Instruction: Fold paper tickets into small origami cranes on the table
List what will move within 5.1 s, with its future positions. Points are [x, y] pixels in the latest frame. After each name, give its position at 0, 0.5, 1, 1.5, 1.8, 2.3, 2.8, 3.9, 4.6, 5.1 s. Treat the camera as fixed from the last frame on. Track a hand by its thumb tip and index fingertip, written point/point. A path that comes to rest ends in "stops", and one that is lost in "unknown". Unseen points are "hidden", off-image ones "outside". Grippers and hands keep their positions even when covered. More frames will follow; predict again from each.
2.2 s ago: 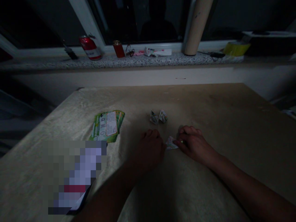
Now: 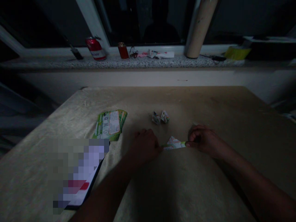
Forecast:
left hand: [161, 148]/[157, 148] [167, 151]/[166, 145] [164, 151]/[166, 147] [164, 153]/[168, 148] [164, 153]/[167, 147] [165, 153]/[168, 147] [163, 153]/[168, 148] [166, 147]/[166, 149] [171, 148]/[166, 143] [163, 146]/[161, 141]
right hand: [188, 143]/[191, 144] [175, 149]/[171, 138] [178, 146]/[177, 146] [180, 149]/[178, 150] [180, 149]/[178, 150] [180, 149]/[179, 150] [183, 152]/[179, 154] [175, 154]/[172, 156] [175, 154]/[174, 158] [174, 154]/[171, 155]

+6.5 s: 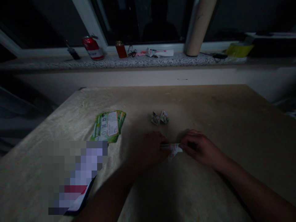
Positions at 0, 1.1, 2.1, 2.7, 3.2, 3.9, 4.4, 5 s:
partly folded white and green paper ticket: [173, 150] [175, 161] [176, 160] [177, 157] [169, 135] [179, 131] [178, 132] [179, 134]
left hand: [170, 150]/[167, 147] [180, 157]/[176, 162] [183, 156]/[178, 162] [181, 151]/[180, 156] [167, 131]/[165, 129] [170, 140]/[165, 135] [169, 140]/[167, 138] [169, 139]/[168, 142]
right hand: [181, 145]/[181, 148] [182, 155]/[176, 152] [179, 153]/[187, 163] [188, 143]/[188, 161] [178, 153]/[179, 139] [189, 141]/[193, 132] [189, 140]/[190, 139] [189, 140]/[192, 144]

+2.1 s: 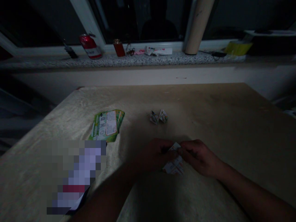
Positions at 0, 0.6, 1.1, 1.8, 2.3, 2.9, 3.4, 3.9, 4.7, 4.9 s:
partly folded white and green paper ticket: [174, 159] [176, 155] [168, 134] [177, 130] [177, 131] [177, 133] [178, 137] [180, 140] [179, 133] [179, 132]
left hand: [182, 155]/[176, 161] [180, 149]/[178, 155] [166, 130]/[163, 128] [169, 139]/[164, 134] [168, 139]/[166, 137] [168, 137]/[167, 141] [173, 147]/[172, 147] [175, 149]/[175, 150] [170, 142]/[170, 142] [169, 139]/[168, 141]
right hand: [177, 152]/[186, 162] [186, 142]/[187, 159] [177, 151]/[178, 138] [187, 140]/[191, 131] [187, 139]/[189, 138] [188, 139]/[191, 143] [185, 147]/[184, 146] [184, 150]/[184, 142] [189, 142]/[189, 143] [189, 140]/[191, 140]

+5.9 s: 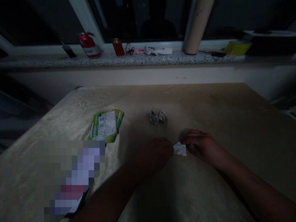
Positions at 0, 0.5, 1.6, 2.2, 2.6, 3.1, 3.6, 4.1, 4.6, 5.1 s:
partly folded white and green paper ticket: [179, 149] [174, 151] [175, 150] [175, 150] [175, 150] [175, 149] [179, 149] [180, 150] [178, 149] [175, 153]
left hand: [170, 152]/[170, 158] [167, 151]/[169, 149] [170, 152]/[168, 152] [165, 152]/[164, 151] [170, 152]/[167, 151] [168, 151]/[168, 151] [168, 152]/[169, 151] [169, 152]/[169, 152] [173, 153]/[171, 149] [180, 148]/[177, 154]
right hand: [187, 144]/[180, 148] [176, 151]/[174, 154] [176, 151]/[173, 152] [176, 151]/[173, 152] [176, 150]/[173, 152] [176, 151]/[173, 150] [182, 145]/[182, 138] [184, 143]/[188, 142] [181, 141]/[185, 144] [182, 144]/[181, 148]

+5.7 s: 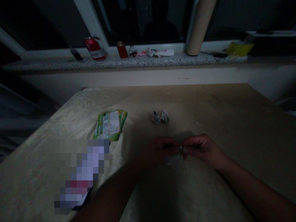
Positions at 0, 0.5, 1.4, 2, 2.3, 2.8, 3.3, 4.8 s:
partly folded white and green paper ticket: [176, 156] [176, 156] [180, 159] [182, 163] [180, 162] [183, 165] [178, 147] [185, 144]
left hand: [183, 151]/[181, 156] [183, 150]/[180, 155] [184, 153]/[181, 158] [186, 154]/[181, 159] [186, 154]/[182, 159] [187, 155]/[182, 161] [178, 138]/[177, 141] [183, 147]/[184, 136]
right hand: [181, 150]/[182, 155] [181, 149]/[185, 156] [184, 150]/[192, 160] [184, 149]/[195, 160] [185, 157]/[192, 162] [185, 147]/[193, 165] [184, 143]/[181, 137] [186, 141]/[181, 131]

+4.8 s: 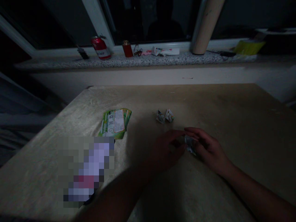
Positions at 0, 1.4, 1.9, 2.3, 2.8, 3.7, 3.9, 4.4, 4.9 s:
partly folded white and green paper ticket: [190, 144] [195, 151] [193, 152] [191, 153] [187, 147] [179, 140] [178, 140] [177, 141] [178, 143]
left hand: [187, 147]/[188, 136] [195, 153]/[192, 143] [197, 158]/[197, 145] [196, 162]/[194, 147] [193, 153]/[191, 143] [186, 142]/[181, 136] [188, 145]/[182, 135] [188, 146]/[180, 134] [188, 146]/[179, 134]
right hand: [191, 141]/[185, 131] [185, 150]/[185, 134] [185, 153]/[182, 138] [187, 152]/[183, 137] [186, 148]/[184, 139] [188, 144]/[187, 143] [188, 144]/[188, 144] [187, 147]/[188, 147] [188, 147]/[188, 149]

